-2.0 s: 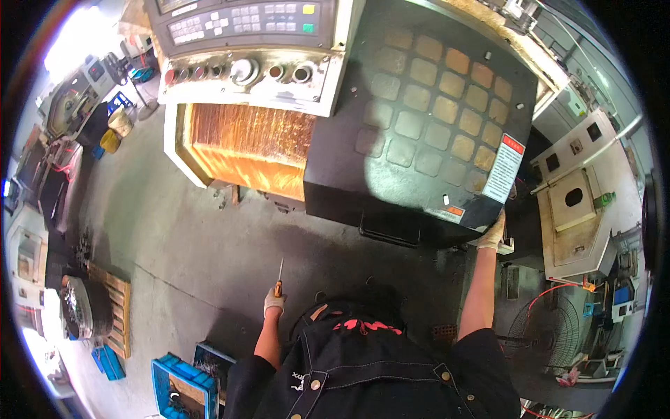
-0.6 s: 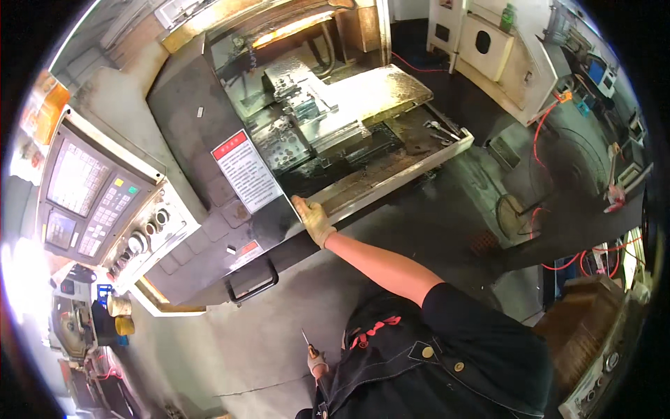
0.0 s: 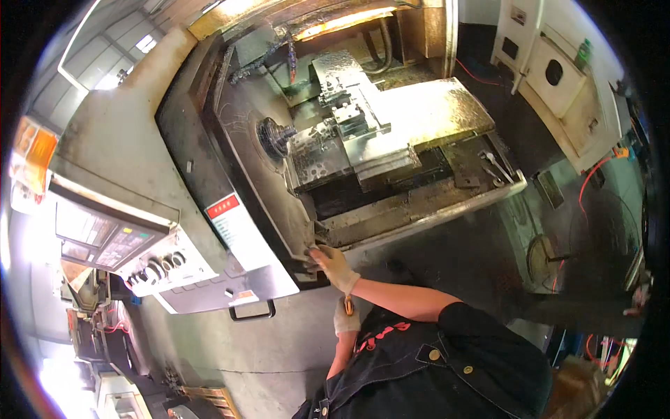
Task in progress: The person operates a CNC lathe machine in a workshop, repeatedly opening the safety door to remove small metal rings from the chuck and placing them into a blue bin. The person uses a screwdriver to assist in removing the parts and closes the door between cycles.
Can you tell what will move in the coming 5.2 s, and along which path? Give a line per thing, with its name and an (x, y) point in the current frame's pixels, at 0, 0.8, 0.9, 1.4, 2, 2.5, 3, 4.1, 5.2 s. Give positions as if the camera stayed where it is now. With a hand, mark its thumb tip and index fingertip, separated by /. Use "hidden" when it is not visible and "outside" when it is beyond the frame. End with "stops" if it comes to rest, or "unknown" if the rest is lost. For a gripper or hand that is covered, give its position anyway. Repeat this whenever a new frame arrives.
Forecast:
orange-handled tool with metal shaft: (349, 304) (329, 245) (327, 226) (304, 195) (322, 214) (301, 301) (207, 304) (192, 310) (274, 326)
dark sliding lathe door with clean white label: (220, 199) (204, 157) (204, 157) (204, 157) (204, 157) (204, 157) (204, 157) (204, 157) (229, 202)
small metal ring: hidden (318, 144) (318, 117) (310, 133) (306, 130) (293, 132) stops
small metal ring: (291, 132) (291, 132) (291, 132) (301, 137) hidden hidden hidden (313, 142) (336, 288)
left hand: (353, 306)/(345, 298) (338, 252)/(327, 247) (335, 238)/(324, 233) (314, 206)/(304, 207) (332, 222)/(321, 222) (322, 289)/(318, 285) (208, 311)/(202, 296) (209, 317)/(192, 305) (288, 330)/(274, 325)
right hand: (312, 250)/(308, 249) (324, 167)/(315, 160) (299, 132)/(299, 134) (301, 138)/(303, 136) (297, 139)/(299, 135) (294, 140)/(294, 131) (298, 136)/(299, 130) (306, 150)/(308, 148) (323, 290)/(316, 280)

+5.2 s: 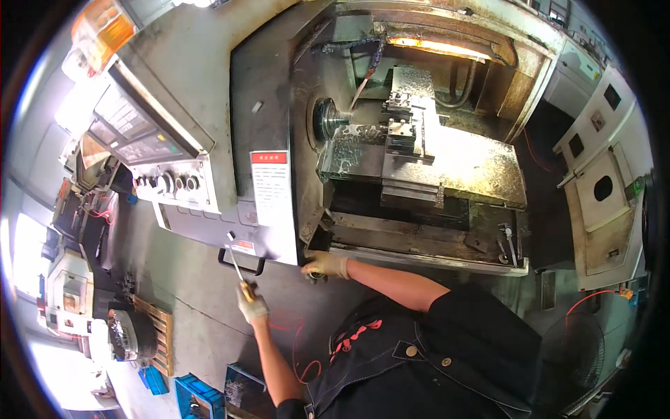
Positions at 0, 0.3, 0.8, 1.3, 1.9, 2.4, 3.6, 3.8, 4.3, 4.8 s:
orange-handled tool with metal shaft: (244, 283) (306, 366) (293, 358) (305, 384) (332, 418) (375, 409) outside stops
dark sliding lathe door with clean white label: (260, 157) (277, 173) (340, 198) (340, 198) hidden hidden hidden hidden hidden hidden
small metal ring: (314, 275) (363, 287) hidden hidden (247, 374) outside hidden hidden hidden hidden
left hand: (255, 292)/(244, 282) (314, 369)/(308, 362) (302, 369)/(296, 364) (313, 393)/(309, 389) (340, 416)/(337, 418) (370, 403)/(374, 406) outside stops
right hand: (302, 272)/(301, 261) (356, 280)/(354, 272) (456, 277)/(459, 280) (371, 295)/(374, 295) (237, 374)/(244, 374) outside outside stops

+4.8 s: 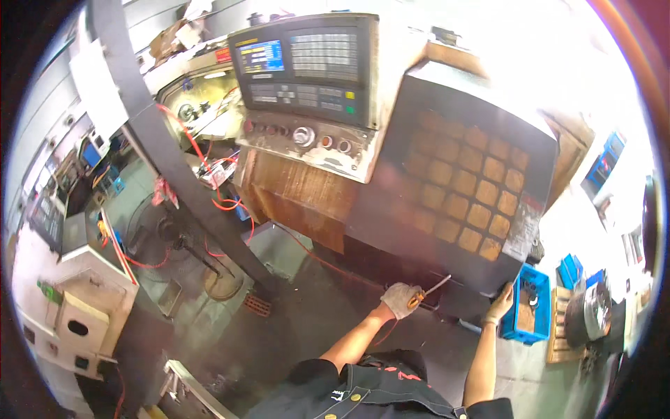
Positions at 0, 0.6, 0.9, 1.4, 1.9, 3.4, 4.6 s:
orange-handled tool with metal shaft: (423, 295) (395, 287) (371, 278) (334, 271) (341, 286) (350, 299) (402, 222)
dark sliding lathe door with orange grid and grimy label: (461, 183) (462, 190) (444, 183) (422, 115) stops
small metal ring: hidden hidden hidden hidden (512, 285) (430, 269) (429, 173)
left hand: (418, 299)/(417, 295) (396, 292)/(397, 282) (376, 284)/(376, 277) (345, 277)/(340, 272) (354, 288)/(349, 286) (363, 300)/(361, 291) (402, 233)/(396, 229)
right hand: (509, 283)/(504, 279) (491, 275)/(486, 275) (474, 272)/(474, 271) (514, 287)/(515, 283) (509, 285)/(511, 288) (426, 268)/(420, 271) (419, 172)/(417, 175)

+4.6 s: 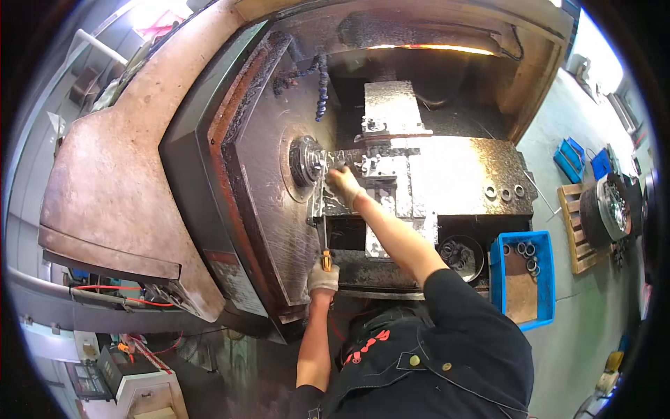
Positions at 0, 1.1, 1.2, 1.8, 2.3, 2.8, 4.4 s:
orange-handled tool with metal shaft: (326, 253) (320, 226) (318, 229) (322, 240) (310, 216) (318, 231) (191, 326)
small metal ring: (337, 167) (326, 163) (322, 164) (329, 173) (325, 163) (316, 164) (311, 160)
left hand: (329, 270)/(322, 265) (324, 240)/(318, 237) (324, 241)/(317, 238) (326, 254)/(319, 249) (318, 231)/(310, 232) (323, 244)/(317, 241) (196, 324)/(175, 305)
right hand: (321, 177)/(324, 175) (323, 159)/(317, 160) (322, 159)/(316, 162) (324, 160)/(320, 167) (322, 164)/(321, 165) (316, 167)/(316, 166) (321, 162)/(322, 158)

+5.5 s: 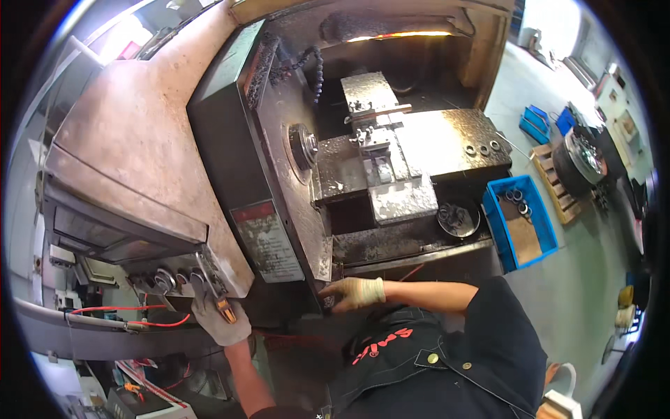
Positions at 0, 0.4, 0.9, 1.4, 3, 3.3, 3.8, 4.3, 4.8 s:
orange-handled tool with metal shaft: (221, 302) (220, 322) (322, 339) (434, 320) (424, 402) (401, 413) (374, 418) outside (432, 406)
dark sliding lathe door with orange grid and grimy label: (246, 189) (250, 215) (314, 236) (422, 242) (422, 242) (422, 242) (422, 242) (422, 242) hidden
small metal ring: (329, 301) (383, 301) (443, 297) (492, 291) outside outside outside outside hidden
left hand: (227, 303)/(211, 287) (245, 320)/(223, 305) (340, 344)/(331, 335) (426, 335)/(438, 323) (417, 396)/(425, 396) (395, 409)/(403, 412) (366, 414)/(375, 414) outside (430, 399)/(434, 400)
right hand: (336, 308)/(322, 292) (325, 311)/(319, 304) (392, 306)/(384, 298) (493, 288)/(489, 279) outside outside outside outside outside

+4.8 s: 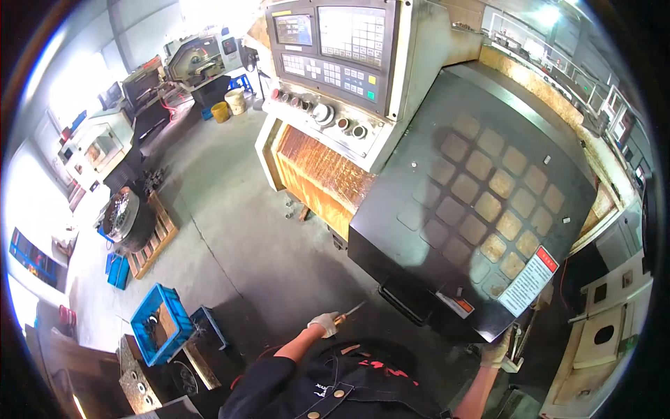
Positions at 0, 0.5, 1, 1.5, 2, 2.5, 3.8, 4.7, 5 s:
orange-handled tool with metal shaft: (343, 316) (286, 333) (290, 310) (280, 321) (281, 317) (270, 327) (288, 316) (416, 311) (417, 295)
dark sliding lathe door with clean white label: (482, 204) (482, 202) (482, 207) (469, 203) (444, 185) (428, 177) (416, 166) (419, 148) (419, 148)
small metal ring: hidden hidden hidden hidden hidden hidden hidden (468, 182) (439, 196)
left hand: (336, 327)/(338, 319) (287, 340)/(286, 337) (286, 321)/(284, 316) (280, 330)/(279, 325) (283, 328)/(281, 322) (271, 329)/(271, 321) (288, 327)/(290, 320) (412, 316)/(419, 307) (414, 302)/(417, 291)
right hand: (511, 327)/(504, 314) (514, 332)/(513, 322) (516, 333)/(513, 320) (501, 323)/(498, 314) (477, 295)/(473, 286) (451, 275)/(445, 272) (427, 259)/(419, 255) (472, 192)/(470, 188) (442, 206)/(442, 200)

